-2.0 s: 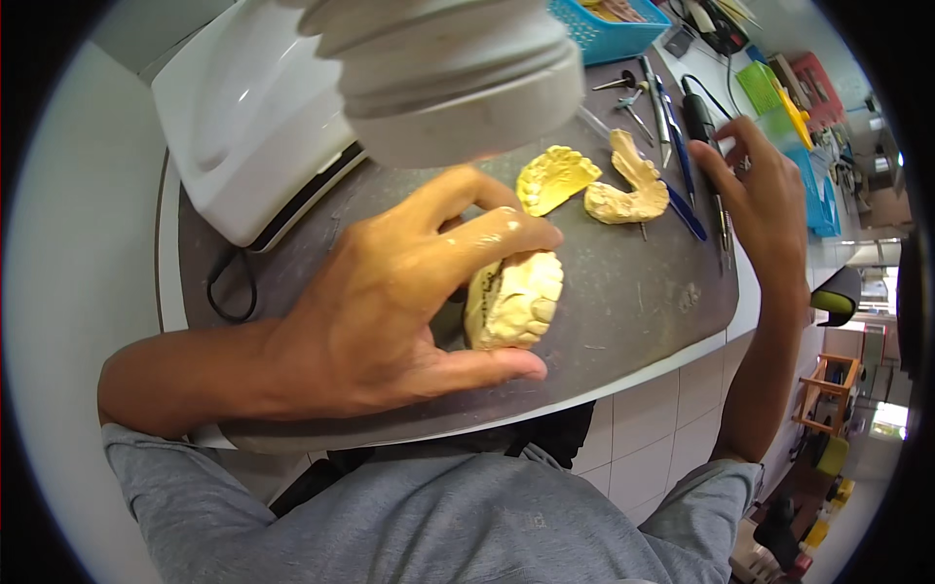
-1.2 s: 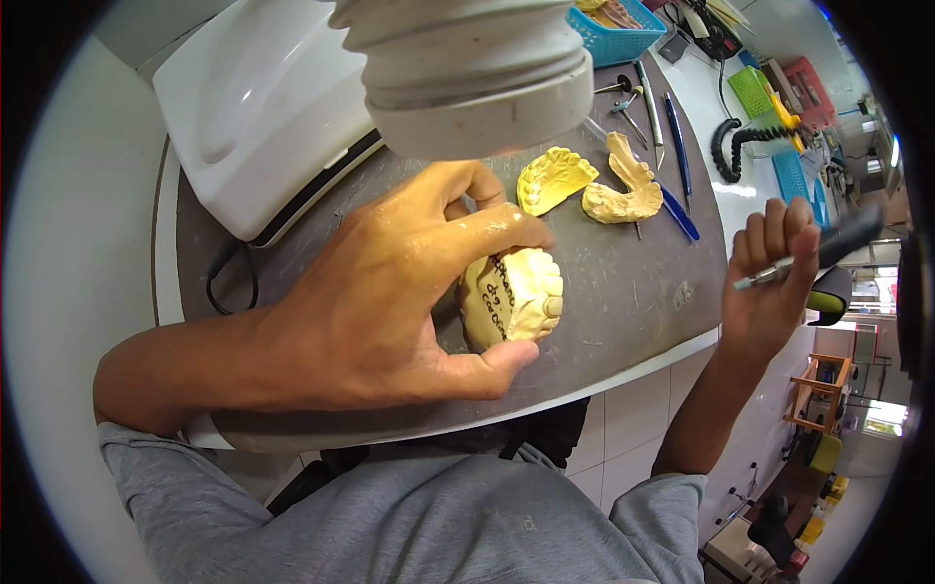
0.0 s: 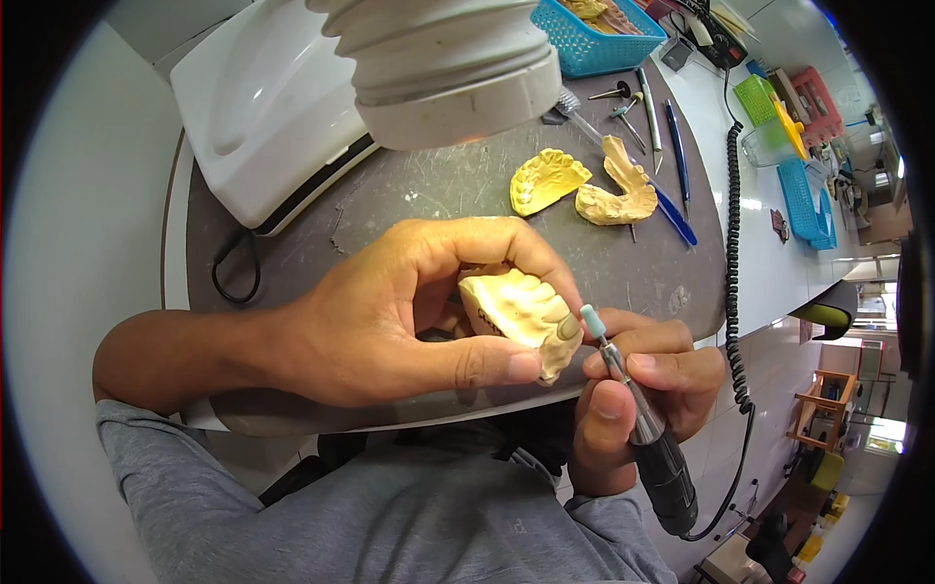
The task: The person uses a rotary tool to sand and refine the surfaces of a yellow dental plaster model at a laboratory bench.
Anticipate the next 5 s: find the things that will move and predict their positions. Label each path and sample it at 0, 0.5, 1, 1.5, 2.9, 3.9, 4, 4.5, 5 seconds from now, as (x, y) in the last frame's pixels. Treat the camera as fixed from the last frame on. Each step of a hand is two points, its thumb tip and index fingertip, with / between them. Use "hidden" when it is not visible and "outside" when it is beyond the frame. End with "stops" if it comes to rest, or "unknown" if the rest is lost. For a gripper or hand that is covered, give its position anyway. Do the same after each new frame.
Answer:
left hand: (544, 378)/(569, 299) (531, 387)/(560, 309) (533, 385)/(558, 310) (534, 390)/(560, 308) (522, 388)/(545, 317) stops
right hand: (592, 392)/(649, 352) (592, 392)/(644, 349) (595, 397)/(647, 354) (591, 397)/(646, 356) (591, 409)/(639, 354) (581, 406)/(635, 358) (572, 400)/(631, 361) (581, 390)/(637, 351) (565, 404)/(632, 359)

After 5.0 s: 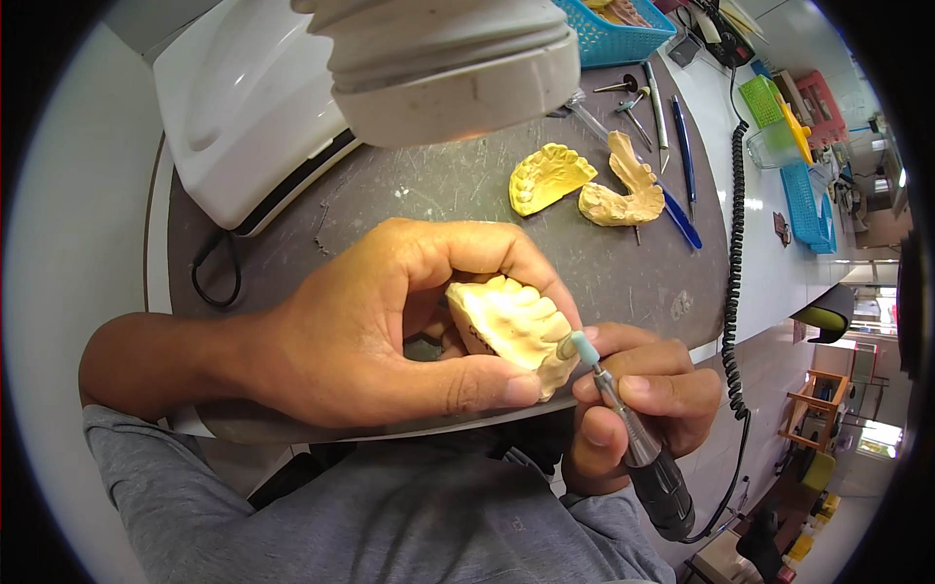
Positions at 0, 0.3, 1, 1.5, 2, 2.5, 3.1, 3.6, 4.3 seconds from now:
right hand: (565, 423)/(637, 377) (593, 423)/(644, 368) (591, 437)/(641, 378) (569, 422)/(637, 378) (567, 421)/(637, 373) (591, 415)/(643, 369) (572, 418)/(641, 369) (586, 417)/(642, 367) (576, 418)/(642, 372)

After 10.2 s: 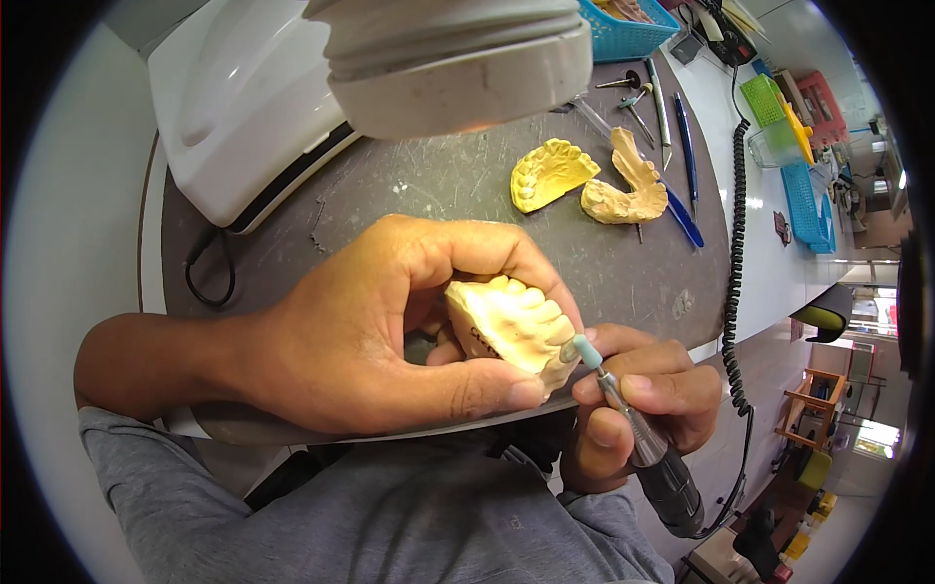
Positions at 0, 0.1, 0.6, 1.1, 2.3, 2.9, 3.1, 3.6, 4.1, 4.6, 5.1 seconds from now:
right hand: (579, 429)/(637, 375) (586, 428)/(642, 372) (576, 428)/(637, 376) (578, 426)/(638, 374) (569, 432)/(634, 377) (585, 428)/(639, 373) (574, 428)/(635, 374) (572, 431)/(636, 374) (594, 414)/(646, 367) (589, 419)/(642, 370) (580, 425)/(639, 371)

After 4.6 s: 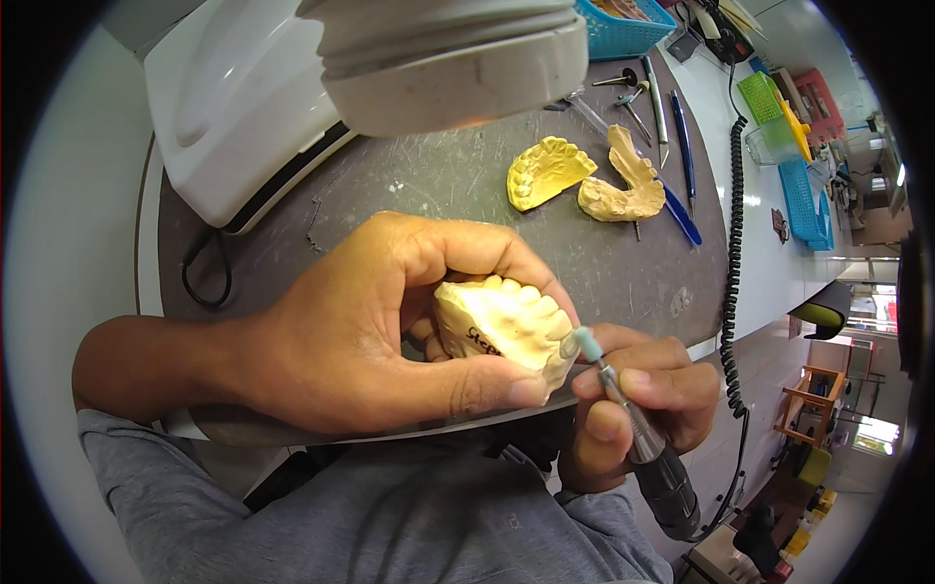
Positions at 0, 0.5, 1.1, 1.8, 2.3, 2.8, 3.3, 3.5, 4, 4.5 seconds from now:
right hand: (585, 421)/(639, 371) (576, 427)/(636, 372) (585, 419)/(641, 367) (579, 427)/(636, 378) (588, 423)/(641, 372) (568, 433)/(633, 378) (564, 435)/(634, 378) (561, 433)/(634, 381) (565, 433)/(635, 376) (575, 434)/(634, 377)

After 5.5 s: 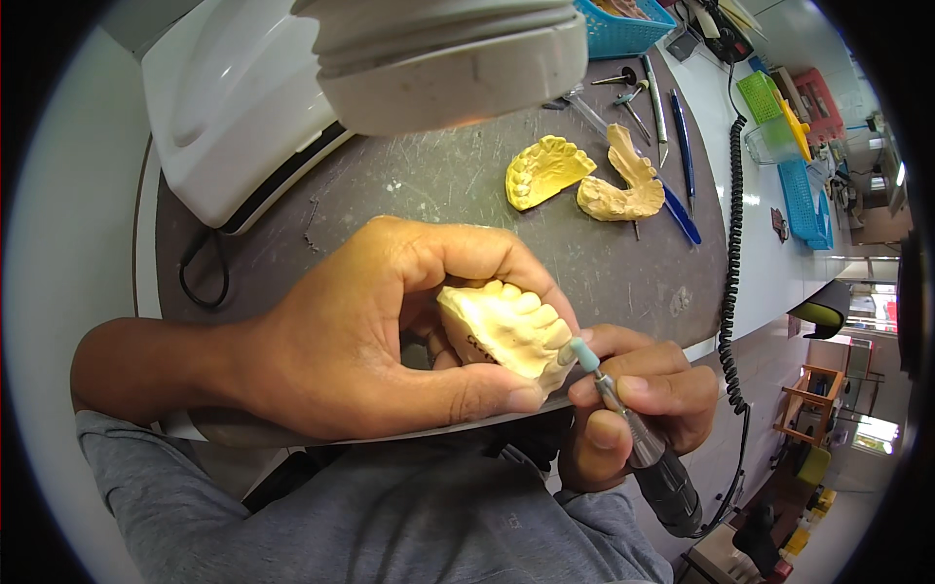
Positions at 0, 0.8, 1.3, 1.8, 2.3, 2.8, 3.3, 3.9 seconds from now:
yellow dental plaster model with black writing: hidden (533, 296) (531, 299) (530, 305) (530, 305) (525, 298) (504, 312) (514, 329)
black rotary handpiece with green tip: (649, 448) (670, 388) (669, 378) (667, 368) (666, 367) (666, 369) (671, 437) (655, 436)
right hand: (584, 427)/(638, 375) (568, 337)/(639, 276) unknown

